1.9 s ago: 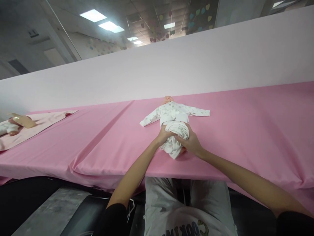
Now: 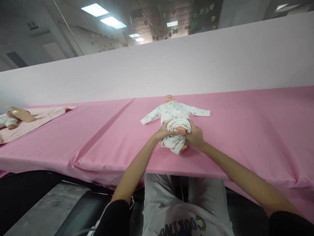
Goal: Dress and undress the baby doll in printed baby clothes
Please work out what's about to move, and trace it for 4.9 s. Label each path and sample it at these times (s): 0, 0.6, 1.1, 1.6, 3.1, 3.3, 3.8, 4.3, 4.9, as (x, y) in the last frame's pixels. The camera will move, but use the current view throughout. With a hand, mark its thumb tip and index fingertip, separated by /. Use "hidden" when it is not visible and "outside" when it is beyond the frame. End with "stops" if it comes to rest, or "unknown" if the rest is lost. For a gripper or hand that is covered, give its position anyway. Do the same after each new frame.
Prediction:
left hand: (179, 133)/(179, 121) (175, 127)/(173, 122) (173, 127)/(172, 130) (168, 123)/(163, 127) (160, 123)/(161, 118) (164, 117)/(166, 115) (173, 117)/(171, 116) (147, 116)/(145, 113) (176, 122)/(175, 123)
right hand: (181, 130)/(183, 120) (191, 119)/(185, 119) (192, 121)/(193, 115) (193, 126)/(192, 126) (195, 124)/(194, 122) (189, 115)/(188, 114) (178, 108)/(178, 110) (206, 96)/(208, 98) (179, 125)/(176, 125)

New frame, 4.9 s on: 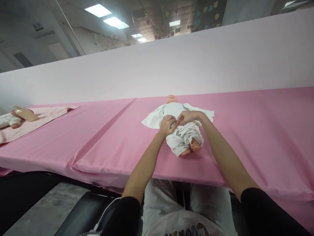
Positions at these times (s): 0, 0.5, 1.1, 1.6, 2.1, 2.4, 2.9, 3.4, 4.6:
white printed baby pants: (184, 138) (185, 136) (182, 133) (183, 131) (182, 135) (182, 136) stops
left hand: (178, 124)/(177, 125) (175, 121)/(173, 124) (167, 119)/(166, 122) (164, 113)/(165, 115) (162, 113)/(163, 116) (162, 118)/(164, 117) (166, 123)/(163, 121) (161, 119)/(161, 120) (161, 115)/(158, 116)
right hand: (182, 127)/(178, 127) (177, 119)/(181, 117) (185, 115)/(191, 114) (187, 109)/(193, 113) unknown

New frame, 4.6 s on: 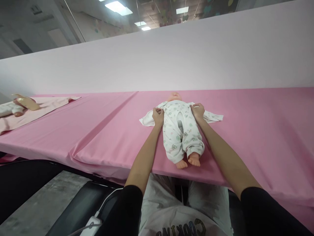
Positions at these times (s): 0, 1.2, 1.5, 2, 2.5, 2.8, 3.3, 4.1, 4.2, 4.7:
white printed baby shirt: (178, 104) (178, 104) (178, 106) (182, 109) (180, 109) (176, 108) stops
left hand: (163, 110)/(160, 110) (161, 113)/(163, 111) (153, 114)/(150, 110) (174, 108)/(175, 104) (185, 118)/(185, 120) (185, 117)/(184, 119) (169, 103)/(169, 104) (174, 101)/(174, 101) (174, 101)/(173, 103) (170, 103)/(171, 104)
right hand: (191, 106)/(193, 106) (188, 105)/(188, 108) (197, 117)/(198, 107) (209, 104)/(208, 103) (199, 100)/(198, 100) (178, 110)/(178, 111) (178, 109)/(178, 112) (180, 105)/(177, 107) (181, 103)/(179, 103) (177, 101)/(178, 102)

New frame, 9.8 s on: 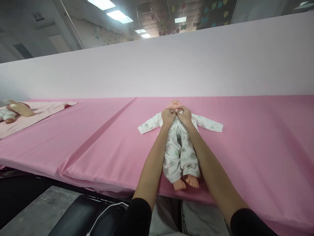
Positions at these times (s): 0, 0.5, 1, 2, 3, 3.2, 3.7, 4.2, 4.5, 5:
left hand: (174, 112)/(175, 111) (175, 113)/(175, 105) (174, 113)/(175, 109) (169, 119)/(172, 117) (176, 117)/(177, 117) (174, 117)/(177, 117) (176, 114)/(176, 113) (173, 115)/(176, 111) (170, 120)/(176, 119) (173, 121)/(176, 120)
right hand: (178, 113)/(176, 109) (180, 112)/(179, 109) (179, 113)/(178, 112) (186, 113)/(188, 113) (184, 118)/(184, 118) (181, 117)/(179, 117) (179, 118)/(179, 117) (181, 117)/(184, 117) (176, 117)/(183, 117) (184, 119)/(181, 110)

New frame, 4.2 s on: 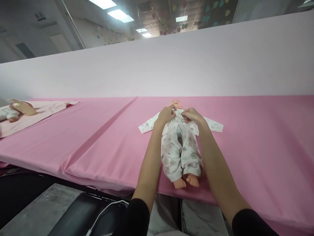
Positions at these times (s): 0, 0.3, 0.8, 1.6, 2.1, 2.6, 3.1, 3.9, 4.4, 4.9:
left hand: (174, 115)/(177, 111) (171, 120)/(176, 118) (173, 121)/(177, 120) (175, 119)/(180, 113) (176, 117)/(178, 112) (175, 119)/(178, 112) (175, 123)/(177, 120) (172, 135)/(171, 132) (164, 126)/(167, 128) (159, 126)/(161, 126)
right hand: (182, 116)/(184, 117) (177, 116)/(184, 116) (184, 118)/(182, 110) (181, 119)/(175, 112) (177, 121)/(175, 112) (178, 121)/(175, 114) (176, 121)/(178, 117) (189, 136)/(183, 136) (189, 137)/(181, 136) (193, 138)/(189, 131)

